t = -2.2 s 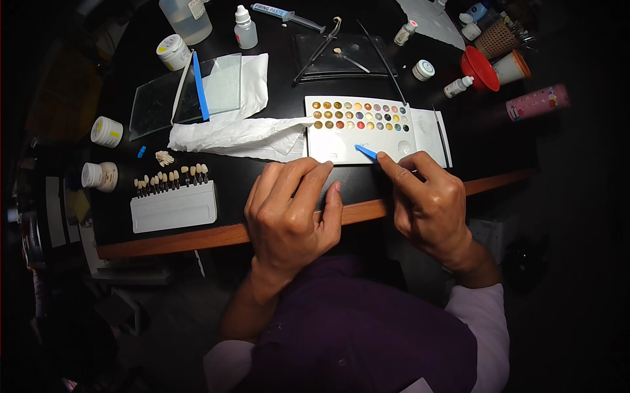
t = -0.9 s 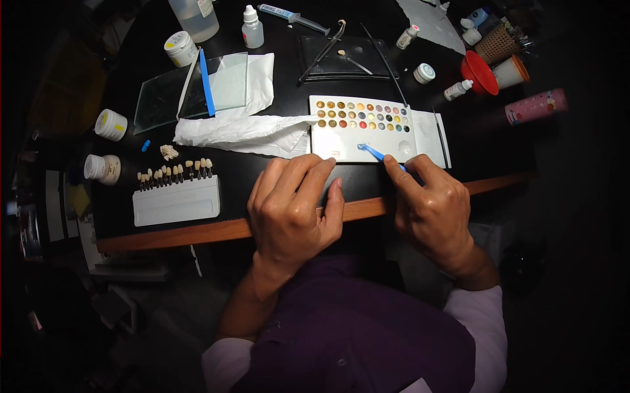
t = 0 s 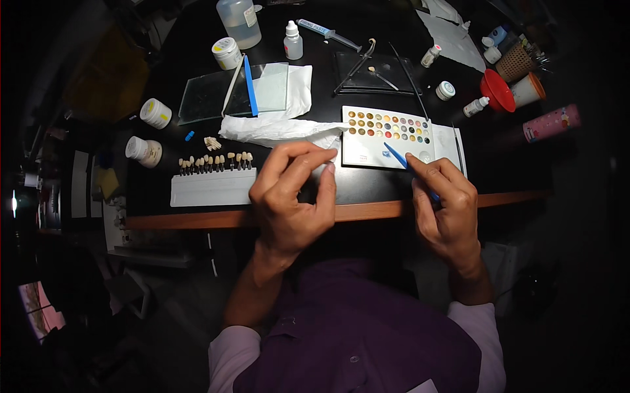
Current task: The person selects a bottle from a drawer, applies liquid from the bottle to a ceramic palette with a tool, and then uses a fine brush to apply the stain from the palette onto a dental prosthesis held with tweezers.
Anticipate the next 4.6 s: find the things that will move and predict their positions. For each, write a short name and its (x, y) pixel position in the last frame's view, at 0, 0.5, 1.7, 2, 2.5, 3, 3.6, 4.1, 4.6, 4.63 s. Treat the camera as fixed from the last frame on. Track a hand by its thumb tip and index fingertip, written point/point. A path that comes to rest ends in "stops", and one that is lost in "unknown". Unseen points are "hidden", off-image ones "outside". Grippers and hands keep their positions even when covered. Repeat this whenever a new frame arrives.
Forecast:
blue plastic spatula: (402, 160) (338, 159) (416, 190) (433, 198) (481, 152) (492, 167) stops
long crumpled white tissue: (281, 131) (307, 121) (320, 223) (307, 205) (305, 180) (288, 160) (271, 150) (265, 168) stops
tooth shade guide holder: (212, 184) (212, 184) (212, 184) (212, 184) (212, 184) (219, 184) (208, 193) (205, 200) (136, 170) (133, 154)
left hand: (325, 165)/(330, 146) (282, 118)/(275, 114) (298, 216)/(318, 192) (285, 197)/(302, 171) (298, 157)/(301, 150) (203, 186)/(203, 163) (193, 218)/(182, 178) (189, 222)/(183, 173) (128, 201)/(115, 153) (123, 185)/(113, 137)
right hand: (416, 184)/(405, 154) (350, 164)/(341, 151) (352, 237)/(349, 229) (442, 211)/(442, 200) (489, 155)/(488, 148) (382, 164)/(380, 143) (306, 164)/(287, 120) (298, 195)/(284, 177) (295, 197)/(276, 164) (296, 197)/(277, 165)

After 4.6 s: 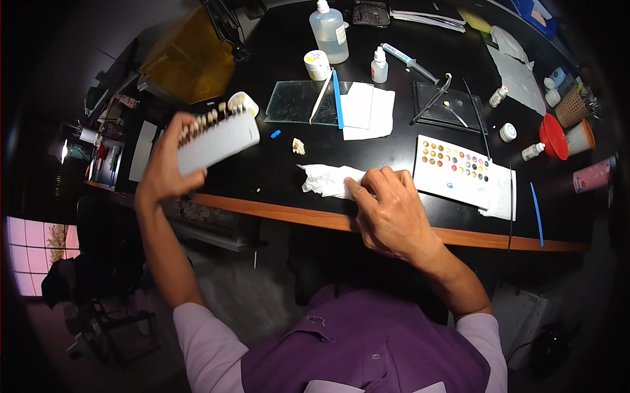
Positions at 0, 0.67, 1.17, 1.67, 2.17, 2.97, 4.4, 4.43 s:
long crumpled white tissue: (338, 181) (337, 184) (337, 187) (357, 186) (362, 185) (362, 185) (349, 183) (347, 182)
tooth shade guide holder: (217, 140) (275, 63) (272, 69) stops
curved metal locking tweezers: (433, 99) (433, 99) (433, 99) (433, 99) (433, 99) (440, 90) (347, 74) (342, 71)
ceramic dental crown: (448, 75) (448, 75) (448, 75) (448, 75) (448, 75) (448, 75) (378, 46) (367, 45)
left hand: (200, 166)/(198, 120) (259, 82)/(256, 57) (301, 162)/(322, 126) (344, 225)/(335, 166) (339, 157)/(345, 141) (425, 101)/(415, 94) (319, 85)/(326, 92) (314, 88)/(324, 95)
right hand: (363, 212)/(353, 179) (359, 216)/(354, 182) (356, 215)/(357, 185) (372, 224)/(376, 190) (469, 162)/(468, 151) (471, 116)/(472, 116) (391, 176)/(393, 165) (385, 178)/(386, 166)

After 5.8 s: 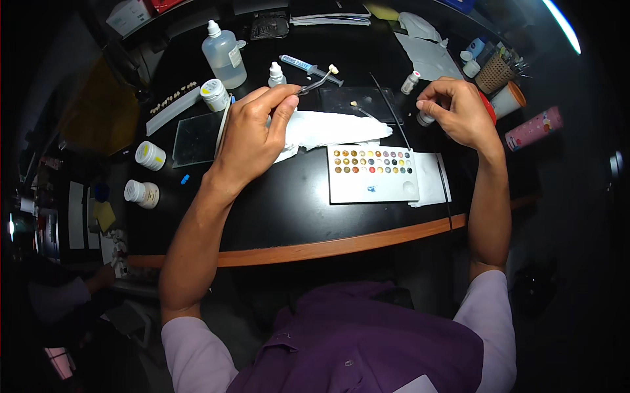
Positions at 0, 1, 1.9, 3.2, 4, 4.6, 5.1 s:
curved metal locking tweezers: (305, 89) (315, 112) (293, 103) (289, 129) (293, 128) (293, 120) (296, 121)
ceramic dental crown: (334, 69) (338, 114) (316, 105) (315, 148) (315, 148) (317, 136) (321, 136)
fine black brush: (445, 190) (465, 180) (379, 104) (384, 134) (384, 145) (387, 136) (392, 119)
single tooth shade tab on metal stem: (363, 110) (363, 110) (355, 103) (335, 135) (330, 141) (335, 128) (364, 107)
left hand: (295, 94)/(296, 86) (304, 115)/(298, 109) (286, 109)/(283, 102) (288, 135)/(279, 126) (286, 139)/(279, 128) (288, 130)/(282, 117) (291, 130)/(284, 117)
right hand: (419, 103)/(420, 97) (466, 168)/(463, 165) (355, 103)/(361, 96) (347, 133)/(355, 131) (342, 138)/(354, 138) (345, 125)/(356, 129) (375, 101)/(378, 103)

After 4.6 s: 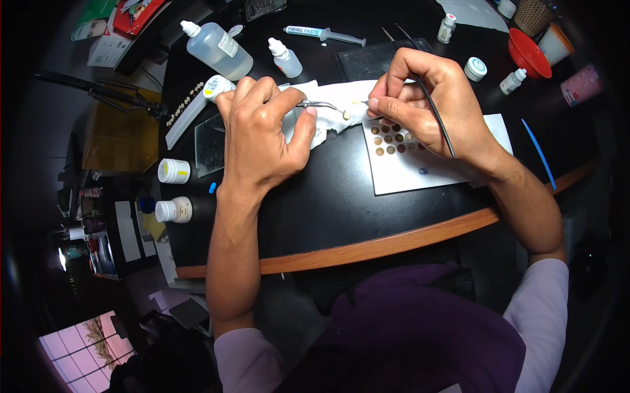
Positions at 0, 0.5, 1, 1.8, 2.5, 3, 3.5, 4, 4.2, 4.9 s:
curved metal locking tweezers: (309, 103) (312, 103) (319, 103) (342, 118) (341, 123) (337, 121) (337, 121) (344, 123) stops
ceramic dental crown: (345, 115) (350, 114) (357, 110) (372, 132) (369, 138) (365, 136) (365, 135) (373, 138) stops
fine black brush: (433, 106) (436, 80) (525, 81) (489, 207) (519, 207) (521, 205) (522, 211) (483, 211) stops
single tooth shade tab on metal stem: (365, 102) (398, 68) (405, 72) stops
left hand: (311, 112)/(301, 99) (314, 113)/(302, 98) (328, 107)/(326, 84) (331, 122)/(329, 113) (332, 126)/(327, 116) stops
right hand: (377, 95)/(393, 98) (410, 57)/(415, 60) (465, 16)/(435, 28) (464, 188)/(462, 185) (500, 186)/(493, 181) (500, 184)/(492, 181) (500, 193)/(494, 189) (456, 193)/(453, 187) stops

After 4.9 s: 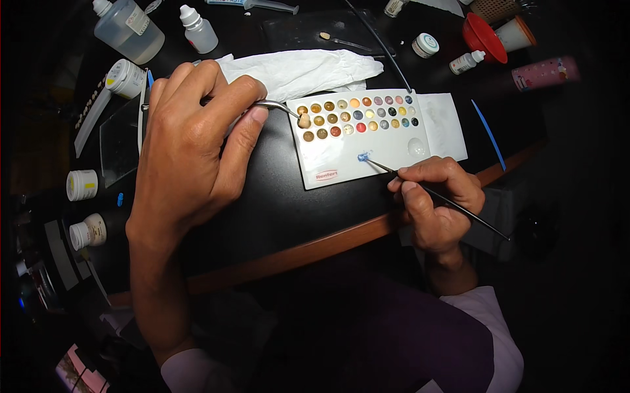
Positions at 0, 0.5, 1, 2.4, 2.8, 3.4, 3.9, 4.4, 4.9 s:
curved metal locking tweezers: (266, 103) (265, 104) (278, 101) (244, 103) (237, 105) (235, 106) (239, 106) stops
ceramic dental crown: (304, 121) (304, 122) (311, 118) (315, 145) (310, 146) (308, 149) (311, 149) stops
fine black brush: (437, 196) (436, 197) (441, 193) (430, 188) (428, 188) stops
left hand: (250, 110)/(247, 97) (249, 110)/(247, 98) (266, 107)/(264, 94) (280, 132)/(308, 98) (279, 133)/(300, 101) (281, 133)/(297, 105) (281, 133)/(304, 101) stops
right hand: (407, 180)/(402, 173) (406, 179)/(401, 172) (411, 174)/(406, 167) (365, 159)/(409, 164) (360, 158)/(393, 163) (360, 163)/(394, 168) stops

